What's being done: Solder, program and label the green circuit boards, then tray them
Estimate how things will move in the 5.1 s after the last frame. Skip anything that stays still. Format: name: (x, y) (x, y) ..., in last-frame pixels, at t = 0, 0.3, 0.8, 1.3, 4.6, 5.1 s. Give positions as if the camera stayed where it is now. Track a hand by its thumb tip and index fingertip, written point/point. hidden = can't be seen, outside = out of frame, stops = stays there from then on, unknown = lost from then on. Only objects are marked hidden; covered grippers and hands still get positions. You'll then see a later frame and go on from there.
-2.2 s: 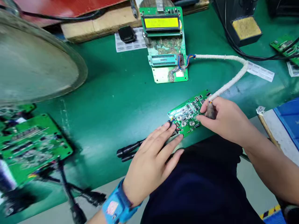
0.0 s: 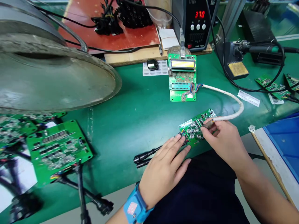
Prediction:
green circuit board with two black cables: (197, 128) (197, 128) (197, 127) (197, 128) (172, 146) (172, 146)
programming probe with white cable: (209, 123) (208, 124) (208, 124) (208, 125) (255, 120) (255, 120)
black soldering iron: (262, 48) (262, 48) (262, 48) (262, 48) (257, 51) (250, 64)
right hand: (204, 127)/(204, 128) (203, 128)/(203, 129) (203, 129)/(203, 130) (204, 129)/(202, 130) (248, 55)/(251, 55) unknown

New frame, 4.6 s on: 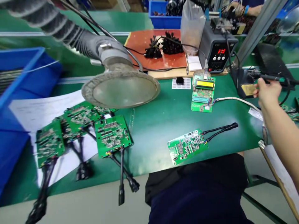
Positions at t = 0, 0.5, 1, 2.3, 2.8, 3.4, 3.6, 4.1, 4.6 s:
green circuit board with two black cables: (188, 146) (188, 146) (188, 146) (188, 141) (187, 141) (187, 139) stops
black soldering iron: (266, 77) (258, 88) (238, 115) (199, 134) (202, 138) (195, 149) (191, 147) (193, 148) (193, 150)
thin silver solder wire: hidden hidden (130, 186) (106, 175) (125, 150) (134, 154) (135, 154) stops

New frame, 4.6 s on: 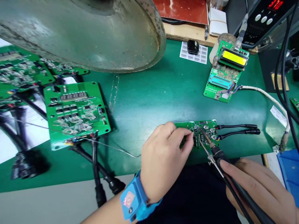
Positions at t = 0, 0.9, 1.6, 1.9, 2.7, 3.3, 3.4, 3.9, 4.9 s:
green circuit board with two black cables: (195, 134) (195, 134) (193, 135) (196, 139) (200, 139) stops
black soldering iron: (230, 172) (228, 172) (242, 176) (258, 180) (230, 176) (228, 174) stops
thin silver solder wire: (121, 150) (118, 153) (107, 158) (104, 168) (105, 159) (110, 156) (110, 155) (116, 154) (113, 153)
left hand: (189, 133)/(188, 136) (187, 137)/(188, 135) (183, 153)/(173, 151) (186, 159)/(175, 161) (181, 145)/(183, 139) (185, 142)/(184, 138) (185, 141)/(185, 137) (188, 142)/(187, 138) (185, 140)/(183, 136)
right hand: (234, 178)/(222, 167) (230, 181)/(220, 168) (247, 186)/(237, 174) (260, 190)/(248, 177) (231, 178)/(222, 168) (229, 178)/(219, 169) (228, 179)/(219, 169) (231, 181)/(222, 172) (229, 179)/(219, 170)

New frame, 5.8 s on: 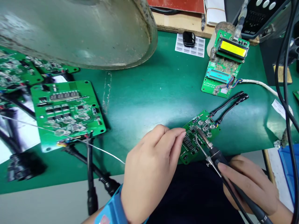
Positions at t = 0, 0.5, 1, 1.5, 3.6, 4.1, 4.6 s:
black soldering iron: (227, 171) (228, 172) (226, 170) (228, 173) (288, 50) outside outside
thin silver solder wire: (107, 152) (108, 152) (104, 152) (109, 152) hidden hidden (68, 200)
right hand: (230, 177)/(219, 168) (231, 179)/(220, 170) (230, 179)/(218, 170) (233, 182)/(221, 172) (279, 44)/(272, 38) outside outside

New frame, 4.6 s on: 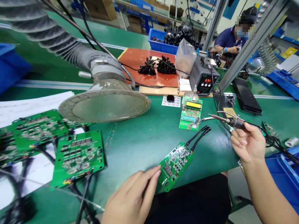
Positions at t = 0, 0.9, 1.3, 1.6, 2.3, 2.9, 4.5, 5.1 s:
black soldering iron: (242, 125) (217, 167) (204, 188) (202, 187) (199, 186) (199, 186) (197, 187) (197, 188)
thin silver solder wire: (93, 204) (104, 190) (116, 183) (118, 181) (119, 180) (118, 179) (119, 180) (119, 178)
left hand: (158, 181)/(160, 173) (165, 174)/(166, 170) (168, 173)/(168, 171) (168, 172)/(169, 170) (168, 170)/(169, 167) (167, 170)/(168, 167) (167, 171)/(169, 168) (168, 166)/(168, 164)

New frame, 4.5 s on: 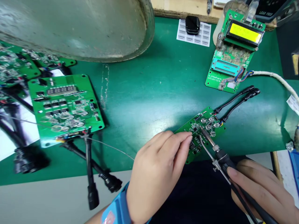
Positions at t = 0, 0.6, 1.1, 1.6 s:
thin silver solder wire: (116, 149) (117, 145) (117, 145) (120, 144)
left hand: (188, 144)/(189, 139) (189, 137)/(188, 133) (188, 136)/(189, 133) (192, 137)/(191, 133)
right hand: (241, 179)/(228, 172) (236, 176)/(224, 171) (237, 177)/(225, 173) (236, 179)/(224, 174)

